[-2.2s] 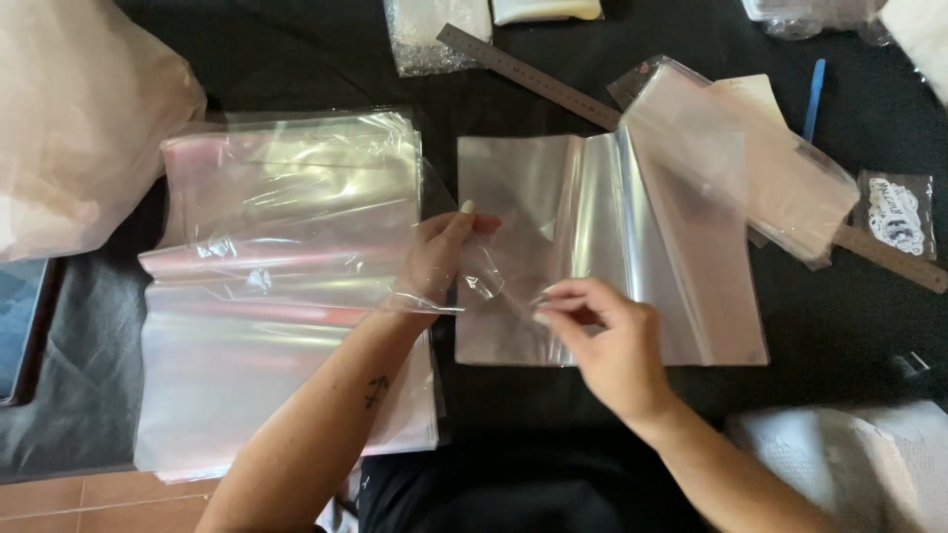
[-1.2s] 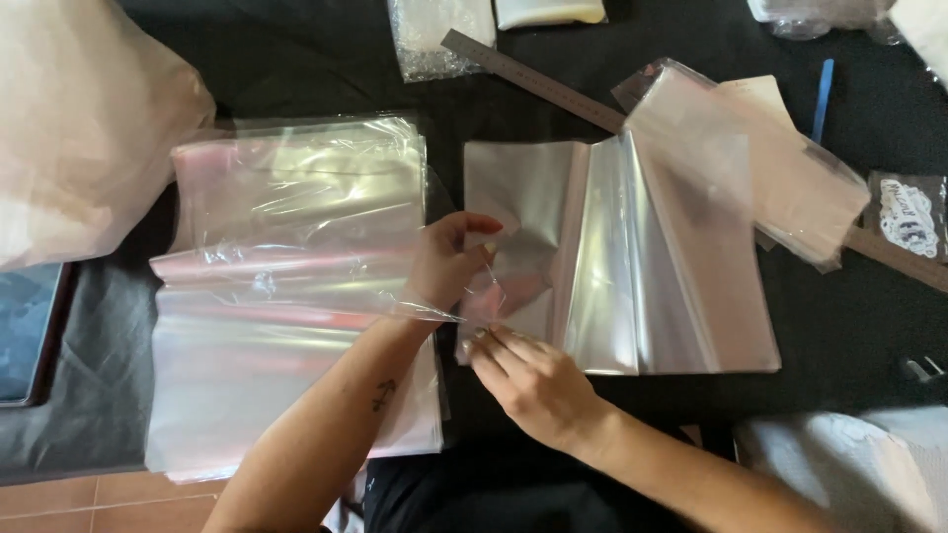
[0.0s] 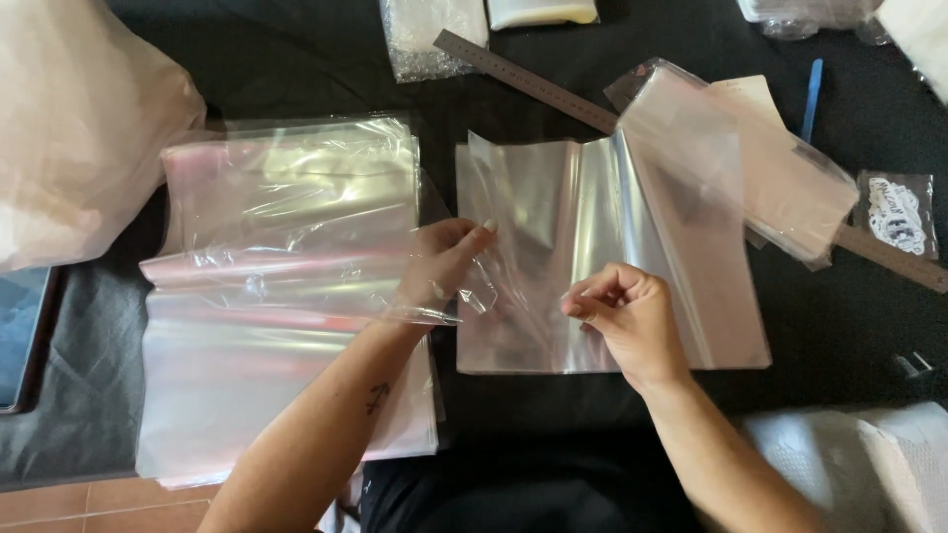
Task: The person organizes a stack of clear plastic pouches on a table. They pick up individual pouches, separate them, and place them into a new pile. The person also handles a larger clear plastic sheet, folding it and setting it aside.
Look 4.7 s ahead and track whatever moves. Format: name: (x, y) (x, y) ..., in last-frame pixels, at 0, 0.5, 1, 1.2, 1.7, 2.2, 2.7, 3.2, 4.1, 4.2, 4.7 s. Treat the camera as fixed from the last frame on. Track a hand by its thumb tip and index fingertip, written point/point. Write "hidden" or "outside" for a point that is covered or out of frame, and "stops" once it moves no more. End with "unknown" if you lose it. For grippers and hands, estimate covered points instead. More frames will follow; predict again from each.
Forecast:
left hand: (496, 228)/(494, 246) (481, 236)/(488, 245) (482, 237)/(489, 243) (490, 237)/(488, 251) (499, 228)/(471, 257) (498, 232)/(487, 247) (488, 227)/(491, 238) (479, 228)/(484, 242) (482, 220)/(487, 249) (485, 220)/(487, 251) (467, 205)/(496, 234)
right hand: (554, 303)/(581, 303) (753, 295)/(761, 298) (820, 325)/(812, 322) (776, 305)/(833, 281) (482, 372)/(473, 361) (612, 321)/(618, 308) (609, 317)/(613, 312) (765, 301)/(780, 291) (723, 322)/(823, 295) (550, 403)/(574, 355) (667, 320)/(675, 321)

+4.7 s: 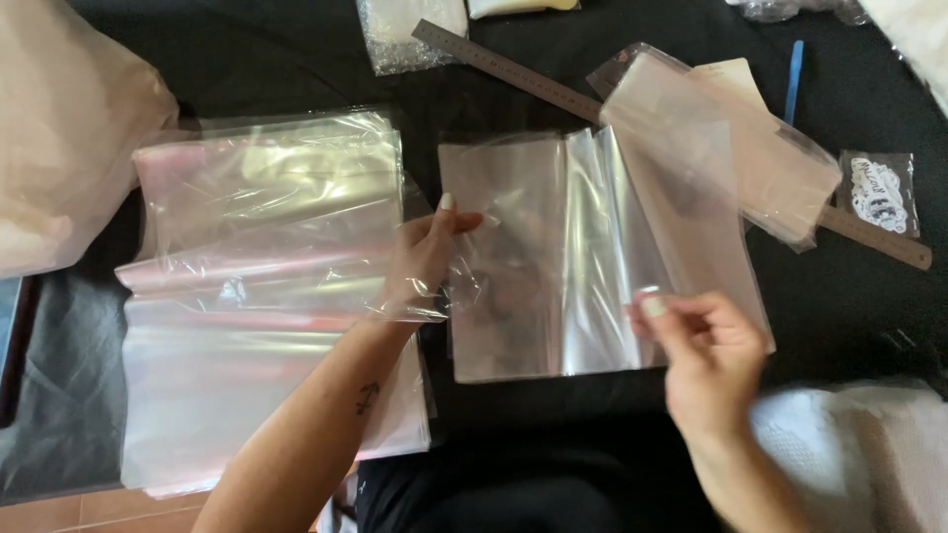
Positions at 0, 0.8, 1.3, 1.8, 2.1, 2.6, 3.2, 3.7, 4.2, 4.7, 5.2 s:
thin stack of clear plastic pouches: (598, 252) (602, 260) (595, 259) (598, 259) (597, 260) (573, 287) (566, 289) (585, 280) (569, 313) (270, 251) (261, 308)
large clear plastic sheet: (299, 219) (298, 220) (295, 221) (299, 225) (298, 226) (291, 225) (363, 44) (683, 84) (615, 103) stops
small clear plastic pouch: hidden hidden (542, 257) (664, 117) (759, 108) (729, 102) stops
left hand: (449, 198)/(481, 227) (473, 248)/(475, 218) (471, 248)/(470, 219) (461, 245)/(433, 188) (473, 238)/(451, 201) (485, 251)/(478, 191) (457, 244)/(461, 223) (478, 241)/(481, 245) (497, 276)/(501, 275) (188, 179)/(212, 162) (247, 150)/(236, 71)
right hand: (654, 306)/(662, 307) (581, 321)/(598, 276) (583, 267)/(591, 253) (751, 108)/(754, 93) (850, 114)/(847, 103) (487, 222)/(486, 78) outside (811, 16)/outside (555, 223)/(531, 178) (397, 212)/(406, 179) (380, 284)/(392, 245)

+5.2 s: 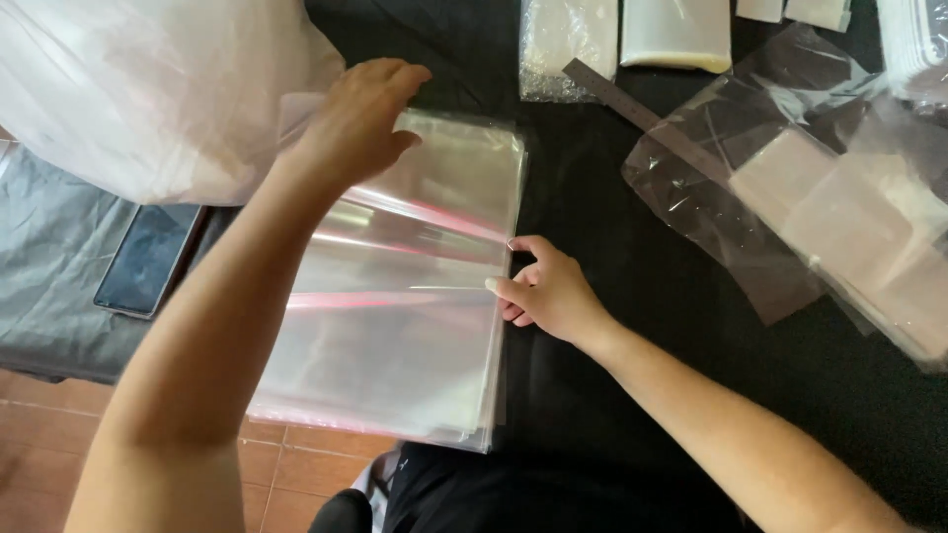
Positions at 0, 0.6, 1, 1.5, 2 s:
thin stack of clear plastic pouches: (388, 278) (410, 272) (505, 278) (498, 277) (491, 275)
thick stack of clear plastic pouches: (379, 296) (412, 284) (509, 287) (498, 287) (491, 283)
left hand: (412, 141)/(425, 74) (328, 230)/(292, 233) (399, 266)/(362, 243) (420, 198)/(395, 204) (411, 223)/(392, 206)
right hand: (496, 284)/(508, 251) (483, 283)/(525, 235) (586, 243)/(623, 216) (563, 196)/(575, 193) (568, 210)/(574, 194)

